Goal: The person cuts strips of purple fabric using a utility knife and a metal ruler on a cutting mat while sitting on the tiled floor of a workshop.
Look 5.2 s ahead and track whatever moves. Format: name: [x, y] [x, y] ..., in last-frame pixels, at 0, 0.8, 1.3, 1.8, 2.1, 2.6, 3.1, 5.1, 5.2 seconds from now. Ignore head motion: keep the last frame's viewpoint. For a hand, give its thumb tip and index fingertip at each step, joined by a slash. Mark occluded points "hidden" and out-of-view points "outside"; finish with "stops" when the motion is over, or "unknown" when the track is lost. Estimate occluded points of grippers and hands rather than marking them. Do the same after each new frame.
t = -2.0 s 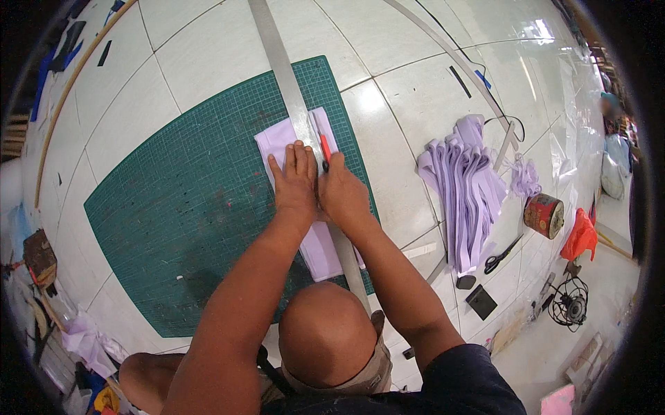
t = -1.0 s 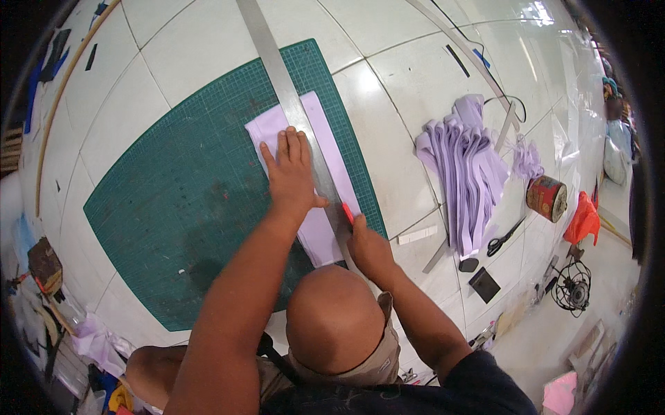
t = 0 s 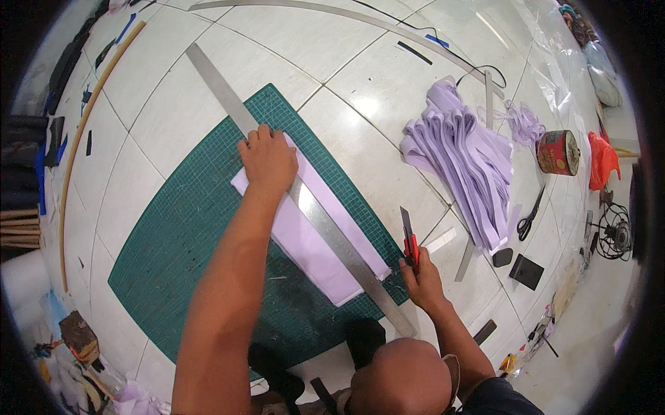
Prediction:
red utility knife: [412, 247] [297, 170] [293, 163] [339, 218] [392, 238] [397, 218] [438, 256] [492, 278] [486, 274]
purple fabric strip: [335, 207] [335, 207] [335, 207] [335, 207] [339, 210] [359, 229] [415, 197] [471, 169] [471, 169]
left hand: [290, 150]/[277, 135] [301, 212]/[270, 156] [300, 212]/[271, 155] [304, 211]/[271, 152] [295, 154]/[269, 134] [363, 177]/[355, 168] [430, 143]/[421, 129] [250, 397]/[259, 383] [251, 398]/[259, 382]
right hand: [402, 264]/[409, 252] [308, 198]/[314, 188] [303, 194]/[309, 178] [351, 236]/[356, 229] [385, 258]/[395, 248] [361, 234]/[391, 206] [416, 261]/[435, 251] [493, 278]/[486, 276] [493, 279]/[487, 277]

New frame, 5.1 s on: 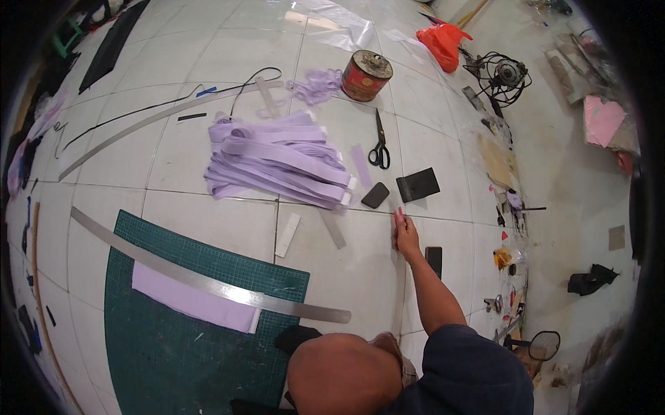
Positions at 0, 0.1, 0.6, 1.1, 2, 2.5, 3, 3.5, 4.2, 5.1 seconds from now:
red utility knife: [400, 218] [390, 219] [408, 213] [381, 223] [315, 304] [318, 301] [297, 306] [283, 267] [278, 308] [317, 213]
long straight metal ruler: [201, 282] [201, 282] [201, 282] [201, 282] [191, 270] [186, 265] [173, 272] [169, 272] stops
left hand: outside outside outside outside [193, 303]/[171, 286] [198, 302]/[177, 285] [199, 302]/[180, 292] [198, 302]/[179, 293] [198, 303]/[177, 290] [204, 292]/[167, 277]
right hand: [399, 217]/[395, 221] [398, 218]/[395, 221] [403, 216]/[409, 207] [388, 226]/[388, 213] [313, 317]/[316, 300] [316, 318]/[318, 298] [293, 320]/[294, 301] [269, 291]/[279, 274] [280, 320]/[281, 303] [296, 224]/[305, 217]

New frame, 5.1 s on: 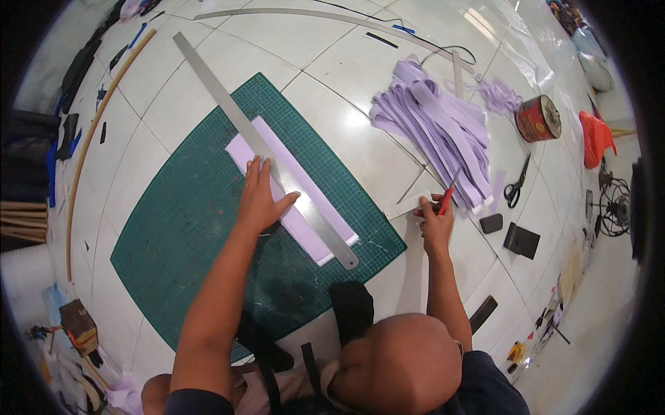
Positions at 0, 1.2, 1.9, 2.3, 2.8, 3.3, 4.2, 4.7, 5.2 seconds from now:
red utility knife: [446, 200] [313, 89] [317, 87] [402, 181] [405, 212] [405, 211] [393, 232] [370, 225] [422, 211]
long straight metal ruler: [268, 159] [262, 142] [269, 159] [269, 159] [269, 159] [269, 159] [269, 159] [272, 166] [275, 161]
small white ruler: [407, 205] [278, 116] [280, 114] [357, 202] [365, 227] [365, 227] [399, 220] [399, 220] [396, 230]
left hand: [296, 197]/[267, 161] [284, 193]/[255, 149] [284, 193]/[255, 149] [280, 190]/[250, 142] [278, 191]/[247, 143] [319, 265]/[309, 234] [321, 266]/[310, 235] [322, 268]/[311, 234] [303, 226]/[275, 186]
right hand: [424, 196]/[431, 196] [296, 104]/[305, 106] [299, 102]/[306, 105] [377, 190]/[383, 191] [383, 216]/[389, 215] [383, 217]/[389, 215] [374, 237]/[387, 228] [355, 236]/[368, 229] [398, 220]/[415, 209]

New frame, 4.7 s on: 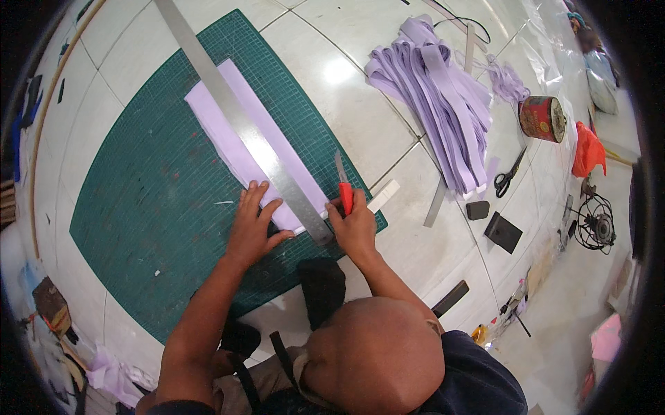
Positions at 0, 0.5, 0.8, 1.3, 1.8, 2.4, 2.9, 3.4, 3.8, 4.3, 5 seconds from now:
red utility knife: [346, 195] [407, 185] [409, 187] [382, 180] [388, 180] [390, 177] [358, 133] [248, 95] [238, 95] [265, 129] [358, 263]
small white ruler: [382, 196] [376, 204] [374, 204] [337, 200] [342, 196] [343, 196] [347, 178] [351, 154] stops
left hand: [288, 238]/[278, 200] [269, 192]/[238, 144] [270, 184]/[241, 125] [273, 185]/[243, 125] unknown
right hand: [329, 206]/[344, 199] [378, 193]/[398, 182] [382, 192]/[395, 184] [356, 186]/[364, 180] [359, 183]/[368, 178] [367, 180]/[374, 176] [344, 145]/[358, 132] [245, 114]/[261, 108] [236, 111]/[252, 107] [263, 147]/[280, 141] [355, 277]/[368, 270]

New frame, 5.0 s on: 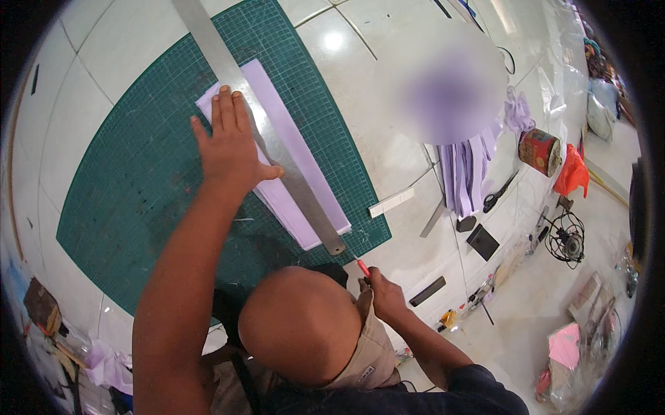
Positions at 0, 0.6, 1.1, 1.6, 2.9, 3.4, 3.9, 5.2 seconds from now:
red utility knife: [363, 268] [266, 93] [264, 94] [346, 239] [270, 102] [274, 110] [353, 252] [300, 143]
left hand: [274, 171]/[235, 94] [270, 162]/[241, 95] [275, 158]/[243, 92] [277, 171]/[238, 93] stops
right hand: [360, 281]/[371, 274] [262, 118]/[281, 113] [267, 123]/[282, 114] [344, 255]/[355, 247] [267, 122]/[283, 118] [273, 137]/[291, 132] [352, 269]/[362, 263] [299, 174]/[309, 153]

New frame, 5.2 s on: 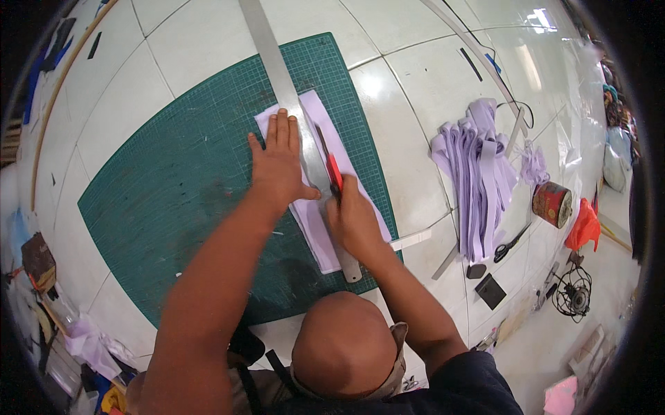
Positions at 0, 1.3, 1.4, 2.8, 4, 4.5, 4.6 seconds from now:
red utility knife: [335, 172] [359, 260] [360, 267] [311, 124] [398, 262] [388, 234] [392, 218]
folded purple fabric strip bundle: [348, 169] [348, 169] [348, 169] [348, 169] [369, 196] [398, 221] [414, 226]
left hand: [311, 195]/[289, 118] [309, 198]/[286, 120] [309, 198]/[286, 119] [310, 194]/[288, 118] [321, 119]/[295, 82] [320, 111]/[323, 81] [342, 120]/[345, 83]
right hand: [330, 200]/[341, 183] [359, 281]/[367, 273] [361, 288]/[369, 280] [315, 154]/[324, 146] [386, 273]/[395, 265] [367, 249]/[382, 234] [361, 234]/[387, 212]

